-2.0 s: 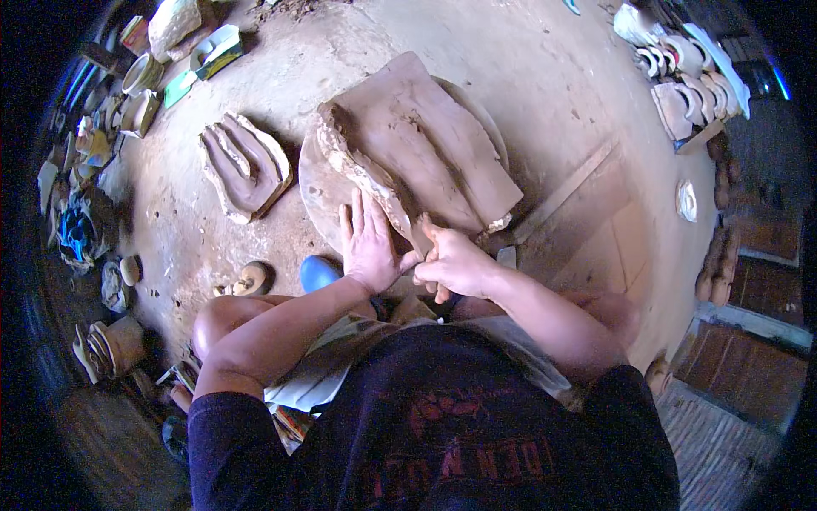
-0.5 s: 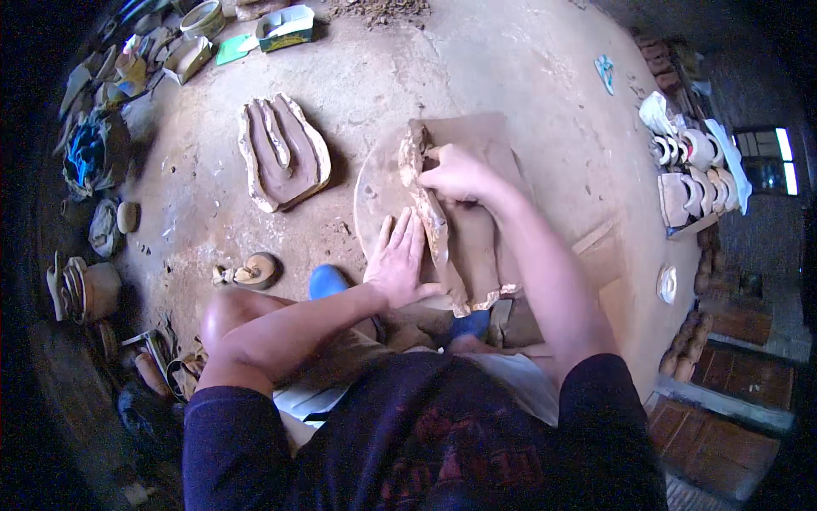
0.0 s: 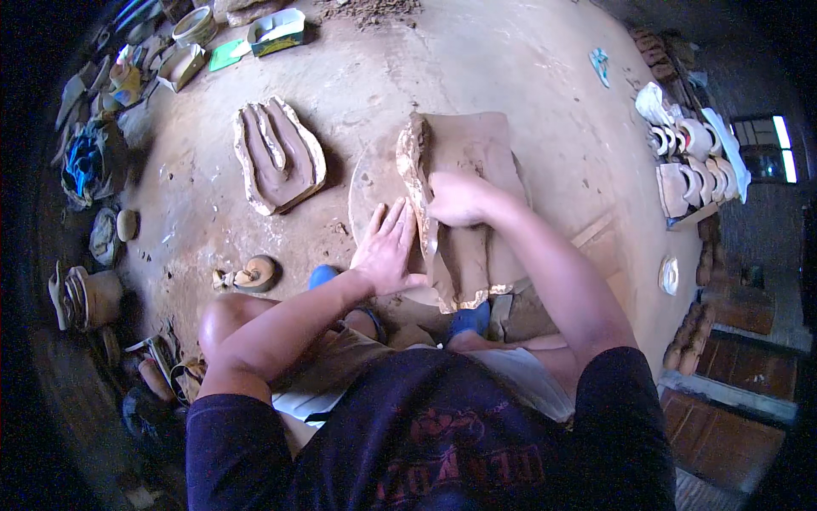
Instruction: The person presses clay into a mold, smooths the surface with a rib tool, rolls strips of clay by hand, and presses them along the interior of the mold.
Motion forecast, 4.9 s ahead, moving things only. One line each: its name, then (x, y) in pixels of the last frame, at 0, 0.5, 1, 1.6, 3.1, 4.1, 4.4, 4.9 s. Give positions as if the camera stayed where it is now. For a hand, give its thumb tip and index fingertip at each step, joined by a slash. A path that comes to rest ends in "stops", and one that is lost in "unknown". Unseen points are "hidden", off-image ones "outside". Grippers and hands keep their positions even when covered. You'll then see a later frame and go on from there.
large clay-lined plaster mold: (460, 227) (458, 217) (454, 222) (462, 217) (408, 167) (453, 229) stops
light blue rib tool: hidden hidden hidden (486, 264) hidden (590, 393) (584, 307) (524, 228)
left hand: (429, 282)/(409, 210) (392, 250)/(396, 200) (397, 251)/(370, 222) (375, 197)/(345, 146) (367, 165)/(354, 170) (553, 259)/(544, 251) (602, 282)/(593, 275) (507, 207)/(502, 213)
right hand: (437, 207)/(442, 207) (472, 278)/(470, 267) (533, 247)/(496, 248) (485, 277)/(485, 271) (504, 459)/(502, 464) (594, 399)/(592, 395) (586, 305)/(583, 297) (517, 221)/(507, 210)

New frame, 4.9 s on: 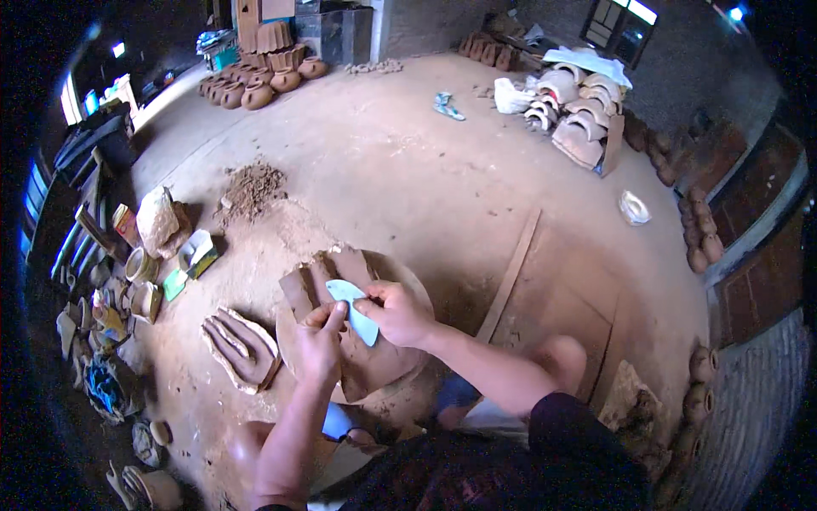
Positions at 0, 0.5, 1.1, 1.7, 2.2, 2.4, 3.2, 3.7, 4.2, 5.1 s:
large clay-lined plaster mold: (351, 339) (365, 323) (360, 324) (361, 322) (361, 322) (361, 322) (361, 322) (361, 322) (361, 322) (354, 319)
light blue rib tool: (354, 310) (340, 261) (308, 261) (318, 288) (329, 311) (334, 330) (394, 359) (405, 337) (547, 319) (364, 264)
wide flat clay strip: (299, 294) (315, 309) (309, 314) (309, 310) (308, 316) (308, 316) (309, 329) (330, 302) (524, 313) hidden
left hand: (342, 304)/(347, 309) (297, 289)/(289, 288) (299, 291)/(299, 291) (298, 289)/(298, 286) (293, 287)/(296, 285) (292, 286)/(294, 283) (285, 285)/(284, 282) (305, 275)/(310, 263) (345, 294)/(324, 282) (304, 327)/(296, 320)
right hand: (355, 308)/(352, 304) (344, 257)/(343, 251) (313, 256)/(319, 254) (318, 288)/(328, 287) (326, 315)/(333, 314) (330, 332)/(337, 329) (399, 361)/(400, 355) (376, 353)/(372, 332) (539, 312)/(535, 300) (366, 264)/(359, 254)

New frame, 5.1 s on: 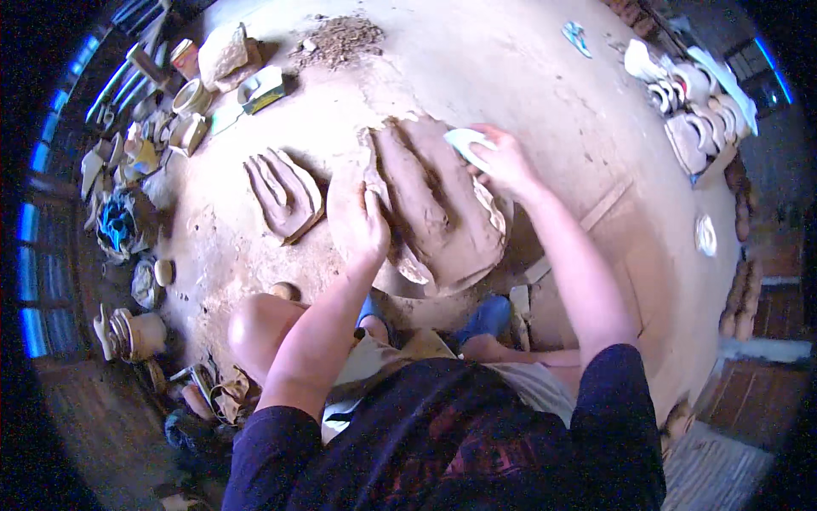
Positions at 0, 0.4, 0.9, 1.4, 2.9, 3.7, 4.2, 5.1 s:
light blue rib tool: (468, 146) (389, 123) (390, 154) (402, 165) (391, 275) (346, 206) (377, 221) (453, 258)
bunch of clay trimmings: hidden hidden hidden (387, 169) (373, 265) (339, 230) (352, 221) (438, 253)
left hand: (371, 191)/(363, 180) (376, 186)/(371, 176) (375, 185)/(372, 172) (367, 182)/(371, 173) (379, 157)/(378, 153) (344, 230)/(347, 226) (355, 228)/(348, 222) (434, 265)/(433, 235)
right hand: (472, 147)/(466, 133) (393, 122)/(387, 111) (392, 151)/(385, 143) (398, 167)/(391, 159) (385, 280)/(382, 280) (350, 209)/(360, 200) (369, 232)/(375, 225) (457, 256)/(442, 242)

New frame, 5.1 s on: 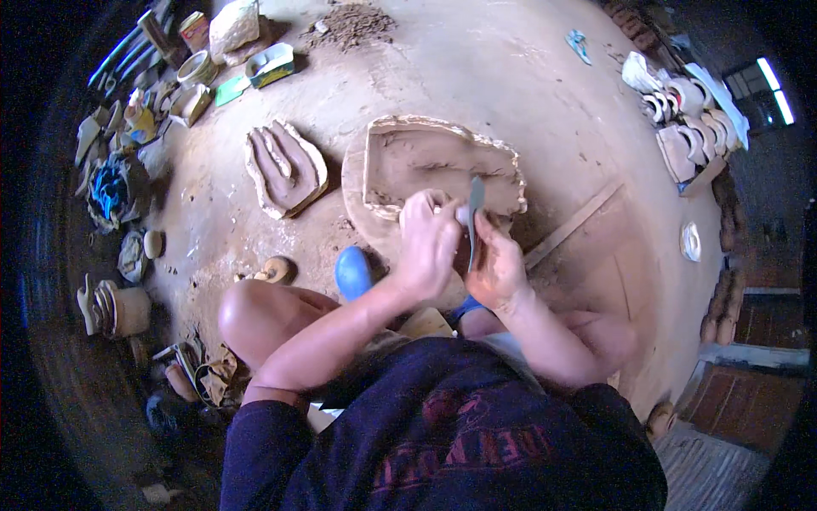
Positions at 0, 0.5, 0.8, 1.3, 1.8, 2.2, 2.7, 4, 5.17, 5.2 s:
light blue rib tool: (475, 220) (604, 261) (560, 205) (401, 109) (407, 117) (415, 148) (420, 189) (429, 131) (431, 121) (427, 120)
bunch of clay trimmings: (460, 215) (357, 173) (352, 155) hidden hidden hidden hidden (379, 165) (369, 174) (369, 178)
left hand: (457, 225)/(454, 199) (373, 168)/(349, 165) (366, 147)/(327, 143) (459, 241)/(402, 197) (443, 235)/(394, 189) (436, 230)/(391, 184) (434, 227)/(388, 182) (359, 159)/(369, 136) (377, 174)/(378, 166) (381, 176)/(381, 170)
right hand: (479, 218)/(464, 205) (605, 258)/(604, 261) (562, 200)/(559, 197) (403, 108)/(405, 109) (403, 115)/(403, 118) (411, 149)/(415, 141) (419, 186)/(424, 179) (416, 150)/(427, 147) (425, 109)/(423, 104) (424, 108)/(423, 100)

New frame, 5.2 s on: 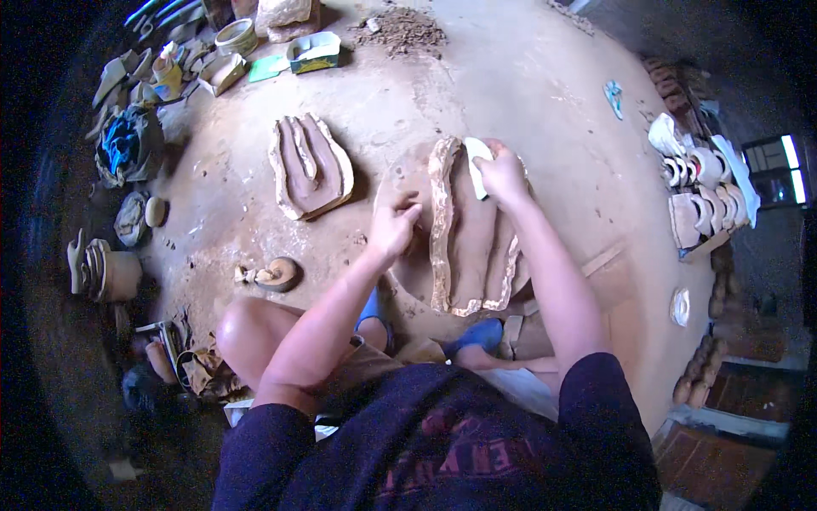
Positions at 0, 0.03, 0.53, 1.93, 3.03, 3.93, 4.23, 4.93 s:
light blue rib tool: (479, 165) (475, 162) (462, 144) (450, 275) (507, 208) (505, 213) (499, 228) (485, 259)
left hand: (415, 207)/(416, 197) (419, 210)/(418, 201) (432, 218)/(433, 210) (438, 216)/(434, 207) (443, 234)/(426, 219) (436, 214)/(429, 200) stops
right hand: (477, 152)/(475, 144) (476, 150)/(475, 141) (465, 146)/(460, 138) (463, 282)/(449, 272) (512, 206)/(509, 201) (496, 208)/(495, 205) (493, 220)/(493, 222) (480, 254)/(482, 250)

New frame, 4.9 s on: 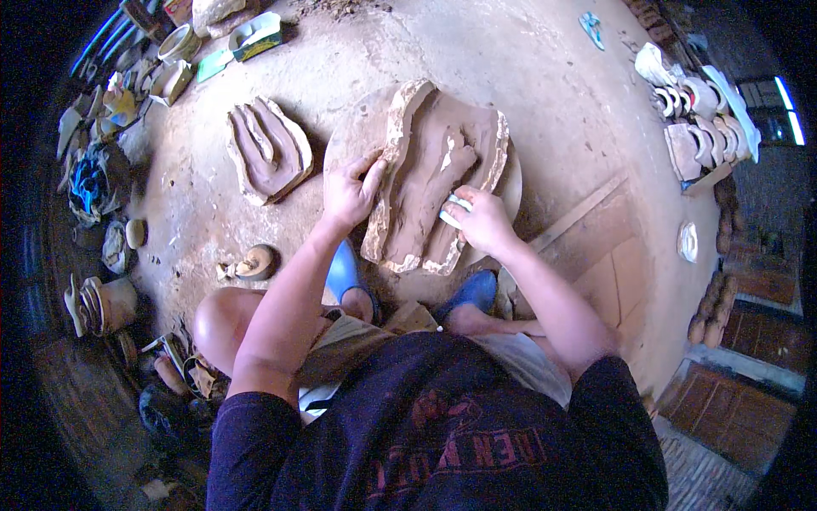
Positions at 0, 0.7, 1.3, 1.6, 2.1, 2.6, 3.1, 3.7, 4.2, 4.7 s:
light blue rib tool: (453, 211) (451, 238) (480, 150) (482, 133) (480, 134) (448, 118) (456, 143) (426, 183) (436, 171) (431, 230)
bunch of clay trimmings: hidden hidden hidden hidden (397, 205) (361, 190) (363, 181) (378, 185) (368, 188) (367, 181)
left hand: (383, 165)/(380, 154) (384, 169)/(381, 156) (387, 177)/(381, 163) (385, 180)/(383, 173) (327, 151)/(412, 159) (369, 178)/(365, 171) (379, 175)/(370, 164) (404, 188)/(401, 180) (392, 189)/(380, 181) (393, 190)/(379, 172)
right hand: (446, 207)/(450, 201) (444, 238)/(450, 231) (471, 156)/(489, 143) (458, 152)/(480, 129) (431, 152)/(443, 126) (458, 123)/(449, 109) (464, 149)/(449, 141) (428, 198)/(420, 180) (448, 171)/(439, 158) (441, 228)/(432, 221)

